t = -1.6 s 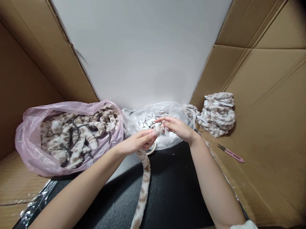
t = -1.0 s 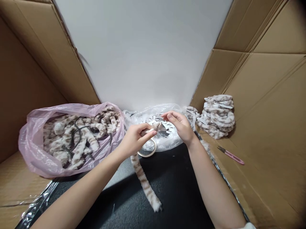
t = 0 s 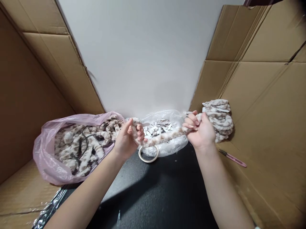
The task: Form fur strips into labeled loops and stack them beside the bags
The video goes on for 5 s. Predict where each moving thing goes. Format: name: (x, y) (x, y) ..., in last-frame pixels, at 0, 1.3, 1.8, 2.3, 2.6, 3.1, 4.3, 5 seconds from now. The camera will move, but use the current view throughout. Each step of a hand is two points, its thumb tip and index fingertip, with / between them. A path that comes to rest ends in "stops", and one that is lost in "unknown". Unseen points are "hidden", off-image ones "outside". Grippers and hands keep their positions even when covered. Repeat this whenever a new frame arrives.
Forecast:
white and brown spotted fur strip: (160, 139) (162, 159) (163, 159) (165, 155) (177, 145) (179, 158) (171, 155) (167, 155)
left hand: (134, 119)/(138, 129) (151, 134)/(153, 132) (151, 137)/(154, 131) (154, 140)/(154, 132) (156, 140)/(157, 138) (159, 140)/(155, 133) (162, 153)/(164, 134) (161, 150)/(162, 131)
right hand: (202, 111)/(197, 114) (158, 134)/(165, 139) (162, 134)/(169, 138) (164, 125)/(168, 131) (188, 109)/(189, 116) (171, 128)/(180, 135) (164, 146)/(172, 148) (161, 147)/(160, 145)

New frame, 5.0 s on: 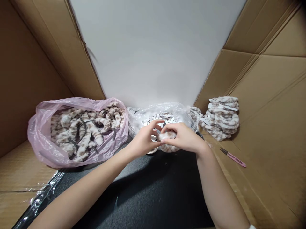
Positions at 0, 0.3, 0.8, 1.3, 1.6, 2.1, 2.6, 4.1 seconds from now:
white and brown spotted fur strip: (170, 148) (168, 149) (168, 149) (167, 149) (163, 152) (163, 165) (161, 164) (169, 206)
left hand: (163, 143)/(165, 123) (163, 142)/(165, 122) (162, 142)/(165, 121) (162, 140)/(164, 121) (156, 135)/(163, 120) (158, 136)/(166, 131) (158, 137)/(166, 135) (153, 169)/(152, 174)
right hand: (164, 140)/(163, 138) (164, 139)/(163, 142) (163, 136)/(161, 138) (164, 132)/(163, 132) (165, 122)/(166, 122) (160, 124)/(162, 124) (160, 126)/(161, 125) (165, 159)/(166, 158)

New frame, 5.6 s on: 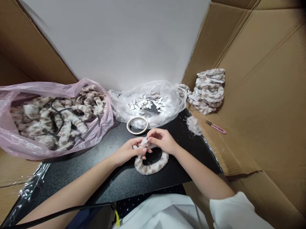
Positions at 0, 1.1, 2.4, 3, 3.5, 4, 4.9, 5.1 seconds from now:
white and brown spotted fur strip: (153, 169) (153, 170) (161, 156) (164, 152) (163, 151) (159, 154) (158, 156) (158, 157)
pink thread snips: (216, 127) (216, 127) (216, 127) (215, 126) (175, 129) (162, 137) (161, 139) (161, 139)
left hand: (148, 150)/(151, 145) (148, 147)/(151, 143) (157, 142)/(159, 143) (155, 137)/(157, 144) (155, 138)/(157, 141) (157, 140)/(156, 147) (157, 143)/(154, 151) (157, 143)/(155, 152)
right hand: (147, 140)/(148, 139) (147, 141)/(149, 135) (162, 128)/(160, 128) (212, 126)/(213, 128) (176, 124)/(177, 132) (162, 138)/(161, 142) (160, 141)/(161, 145) (160, 141)/(161, 145)

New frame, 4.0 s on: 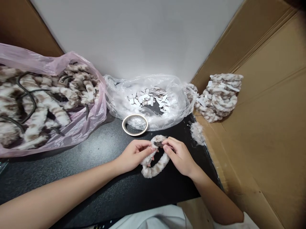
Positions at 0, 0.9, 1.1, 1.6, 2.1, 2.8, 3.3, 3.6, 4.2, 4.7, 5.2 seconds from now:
white and brown spotted fur strip: (159, 167) (157, 169) (157, 169) (158, 169) (157, 169) (157, 169) (157, 167) (167, 155) hidden hidden hidden
pink thread snips: (165, 146) (163, 148) (164, 149) (164, 149) (163, 150) (163, 150) (178, 156) (202, 156) (212, 155) (213, 156) (213, 157)
left hand: (158, 149)/(156, 156) (158, 152)/(152, 161) (158, 152)/(153, 161) (159, 152)/(151, 162) (158, 153)/(152, 163) (158, 153)/(152, 164) (171, 153)/(162, 163) (186, 144)/(182, 152) (192, 139)/(184, 144) (194, 139)/(187, 141) (191, 137)/(186, 139)
right hand: (163, 146)/(161, 150) (161, 149)/(161, 153) (161, 149)/(161, 154) (161, 149)/(162, 155) (160, 149)/(160, 154) (160, 149)/(161, 155) (175, 153)/(168, 161) (193, 146)/(183, 155) (201, 144)/(188, 152) stops

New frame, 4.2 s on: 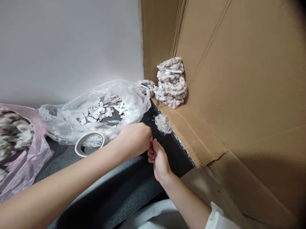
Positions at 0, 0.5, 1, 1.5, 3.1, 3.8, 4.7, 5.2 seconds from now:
white and brown spotted fur strip: hidden hidden hidden hidden (122, 157) (122, 172) (97, 176) (83, 165)
pink thread snips: (153, 147) (155, 147) (155, 148) (156, 147) (189, 124) hidden (191, 129) (191, 129)
left hand: (146, 136)/(143, 144) (150, 134)/(147, 138) (147, 134)/(146, 137) (149, 134)/(149, 136) (102, 151)/(106, 155) (104, 162)/(112, 162) (48, 165)/(57, 160) unknown
right hand: (153, 138)/(151, 148) (156, 137)/(153, 145) (155, 137)/(153, 146) (156, 136)/(154, 146) (185, 123)/(185, 121) (151, 111)/(151, 108) (143, 154)/(143, 135) (125, 162)/(127, 141)

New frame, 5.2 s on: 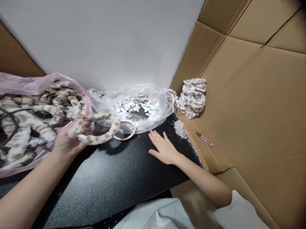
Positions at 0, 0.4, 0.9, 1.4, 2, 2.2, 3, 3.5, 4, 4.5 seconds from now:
white and brown spotted fur strip: (120, 144) (110, 137) (114, 139) stops
right hand: (148, 151)/(149, 135) (135, 169)/(136, 146) (162, 141)/(166, 130) (147, 143)/(150, 129) (167, 159)/(164, 143) (173, 157)/(170, 140) (176, 172)/(170, 155) (185, 172)/(182, 152) (188, 172)/(185, 152) (189, 175)/(186, 155)

